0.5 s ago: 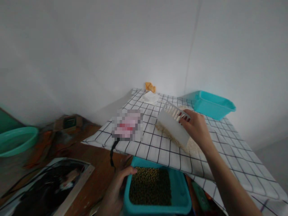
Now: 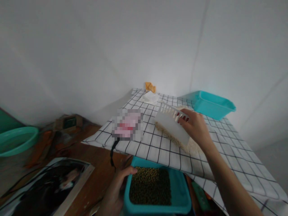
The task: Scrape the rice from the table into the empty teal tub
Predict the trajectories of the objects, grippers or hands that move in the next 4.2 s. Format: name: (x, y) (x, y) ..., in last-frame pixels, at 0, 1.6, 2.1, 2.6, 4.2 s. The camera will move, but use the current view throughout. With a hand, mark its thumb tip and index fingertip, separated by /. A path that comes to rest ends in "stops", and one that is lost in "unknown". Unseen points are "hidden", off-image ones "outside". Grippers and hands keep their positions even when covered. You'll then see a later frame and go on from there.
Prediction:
white slotted plastic scraper: (173, 124) (173, 124) (175, 132) (173, 135) (174, 144)
teal tub with beans: (157, 187) (146, 180) (154, 186) stops
pile of white rice: (185, 137) (181, 132) (179, 119) stops
left hand: (135, 168)/(136, 170) (124, 161)/(125, 157) (132, 179)/(129, 172) (132, 164)/(134, 166) (132, 173)/(132, 173)
right hand: (182, 120)/(177, 117) (182, 124)/(178, 123) (185, 130)/(181, 130) (184, 133)/(179, 133) (187, 142)/(183, 142)

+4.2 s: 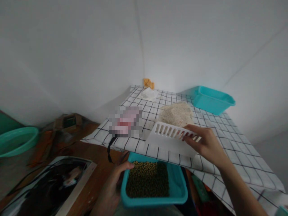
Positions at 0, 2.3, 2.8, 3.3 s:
white slotted plastic scraper: (172, 139) (225, 149) (229, 158) (230, 163)
teal tub with beans: (154, 181) (167, 191) (167, 192) (168, 193)
left hand: (132, 169)/(131, 169) (143, 168)/(145, 173) unknown
right hand: (185, 137)/(182, 138) (243, 150)/(238, 146) (247, 157)/(241, 155) (249, 161)/(243, 159)

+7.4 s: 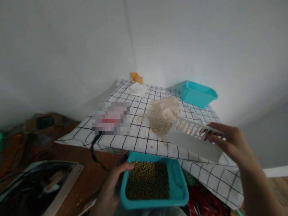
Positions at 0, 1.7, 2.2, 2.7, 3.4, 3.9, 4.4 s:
white slotted plastic scraper: (196, 140) (185, 141) (179, 137) (172, 138) (187, 132) (177, 132) (172, 133)
teal tub with beans: (154, 182) (149, 178) stops
left hand: (131, 169)/(131, 167) (128, 173)/(129, 165) (127, 179)/(126, 168) (129, 180)/(127, 166) (128, 178)/(126, 166) (126, 179)/(125, 168) (126, 180)/(126, 168)
right hand: (207, 136)/(202, 134) (197, 138)/(192, 137) (191, 132)/(186, 131) (184, 133)/(179, 135) (199, 128)/(196, 126) (187, 128)/(184, 127) (182, 129)/(178, 129)

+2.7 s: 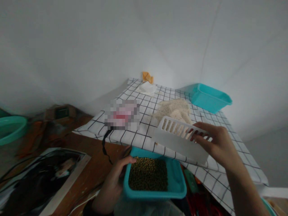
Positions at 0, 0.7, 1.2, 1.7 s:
white slotted plastic scraper: (182, 140) (197, 136) (186, 135) (181, 135)
right hand: (195, 136)/(190, 138) (211, 133)/(207, 130) (198, 131)/(194, 130) (193, 132)/(188, 131)

